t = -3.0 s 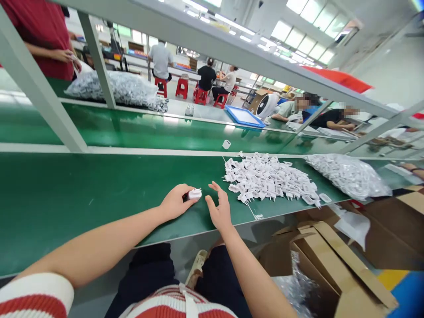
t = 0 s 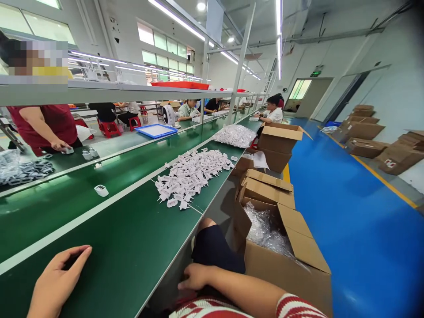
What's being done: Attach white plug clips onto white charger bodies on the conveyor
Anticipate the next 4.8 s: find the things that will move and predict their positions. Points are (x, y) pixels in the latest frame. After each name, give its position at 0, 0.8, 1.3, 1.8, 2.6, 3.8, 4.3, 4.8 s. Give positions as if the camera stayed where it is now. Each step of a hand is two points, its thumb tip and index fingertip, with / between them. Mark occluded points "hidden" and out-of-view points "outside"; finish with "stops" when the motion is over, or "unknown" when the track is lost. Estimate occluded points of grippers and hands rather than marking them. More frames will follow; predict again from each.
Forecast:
white charger body: (101, 190) (101, 190) (91, 180) (99, 212) (110, 257) (116, 258) (120, 257) (120, 256)
white two-pin plug clip: hidden (182, 205) (185, 201) (170, 210) (136, 238) (114, 254) stops
left hand: (89, 250)/(89, 249) (83, 221)/(66, 224) (92, 197)/(86, 199) unknown
right hand: (176, 285)/(184, 278) (178, 210)/(181, 198) (176, 207)/(182, 195) (162, 210)/(166, 210) (133, 240)/(138, 233) (118, 246)/(114, 251) stops

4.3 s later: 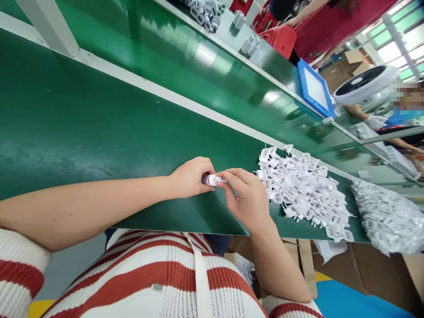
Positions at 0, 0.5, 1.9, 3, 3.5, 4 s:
white charger body: (207, 179) (207, 179) (205, 157) (208, 158) (210, 158) (212, 162)
white two-pin plug clip: (215, 180) (214, 180) (209, 157) (209, 165) (210, 174) (210, 178)
left hand: (214, 190)/(211, 181) (214, 189)/(211, 181) (204, 154)/(208, 162) (205, 166)/(216, 158) (201, 170)/(221, 157) (201, 178)/(222, 156)
right hand: (223, 181)/(218, 178) (221, 180)/(214, 177) (205, 168)/(214, 155) (211, 167)/(215, 157) (217, 166)/(219, 160) (218, 166)/(222, 160)

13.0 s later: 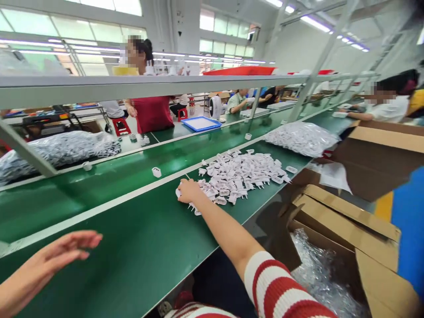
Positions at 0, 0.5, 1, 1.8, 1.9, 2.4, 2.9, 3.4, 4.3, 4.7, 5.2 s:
white charger body: (156, 172) (150, 172) (144, 203) (112, 235) (108, 237) (96, 239) (84, 244) (74, 248) (50, 210) outside outside
white two-pin plug clip: (179, 192) (183, 176) (155, 178) outside outside (17, 257) (22, 258) (3, 266) (40, 208) outside outside
white two-pin plug clip: hidden hidden hidden hidden hidden hidden hidden hidden hidden (161, 214) (144, 224)
right hand: (179, 198)/(180, 190) (173, 186)/(174, 187) (167, 190)/(165, 191) (128, 212)/(134, 203) (129, 212)/(135, 206) (136, 223)/(130, 222) (134, 224)/(129, 226) (134, 225)/(129, 222) (166, 203)/(166, 202) (155, 206)/(157, 207) (145, 219)/(152, 217)

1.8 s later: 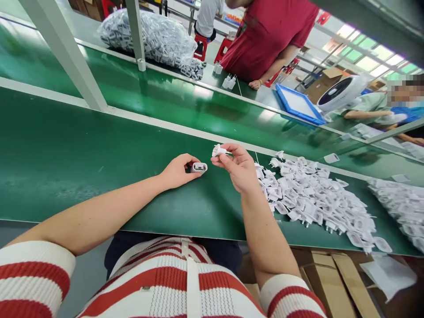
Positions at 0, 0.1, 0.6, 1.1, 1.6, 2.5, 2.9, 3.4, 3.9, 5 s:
white charger body: (199, 167) (197, 167) (190, 161) (184, 158) (186, 160) (149, 97) (30, 38) stops
white two-pin plug clip: hidden hidden (186, 150) (180, 150) (177, 146) (148, 89) (14, 18) stops
white two-pin plug clip: hidden hidden hidden hidden hidden hidden (220, 171) (206, 170) (205, 171) (210, 175)
left hand: (202, 174)/(200, 165) (203, 174)/(201, 165) (202, 173)/(201, 167) (202, 173)/(200, 168) (202, 173)/(202, 166) (162, 104)/(156, 103) (193, 152)/(185, 133) (212, 181)/(209, 169) (209, 180)/(209, 169) (212, 178)/(208, 173)
right hand: (221, 156)/(222, 149) (217, 156)/(218, 151) (206, 166)/(203, 161) (203, 165)/(198, 163) (201, 166)/(198, 159) (227, 164)/(224, 162) (223, 162)/(218, 162) (212, 167)/(211, 167) stops

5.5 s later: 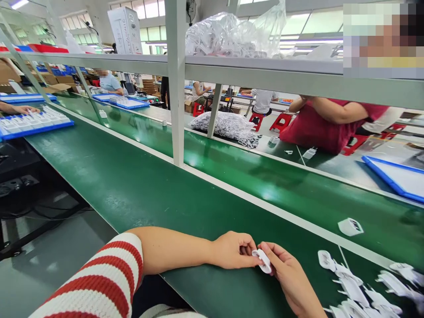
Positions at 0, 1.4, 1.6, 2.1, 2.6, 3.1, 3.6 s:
white two-pin plug clip: (262, 261) (268, 247) (267, 247) (264, 247) (283, 246) (277, 242) (275, 241)
white charger body: (350, 227) (350, 227) (346, 216) (334, 208) (323, 219) (276, 256) (253, 239)
left hand: (268, 272)/(257, 259) (316, 216)/(299, 202) (311, 213)/(303, 208) (318, 214)/(300, 192) (298, 206)/(292, 200) (256, 259)/(262, 240) (254, 258)/(257, 247)
right hand: (263, 245)/(258, 251) (268, 245)/(265, 241) (268, 245)/(266, 240) (263, 247)/(263, 243) (278, 241)/(279, 240) (282, 247)/(281, 233) (276, 246)/(277, 231)

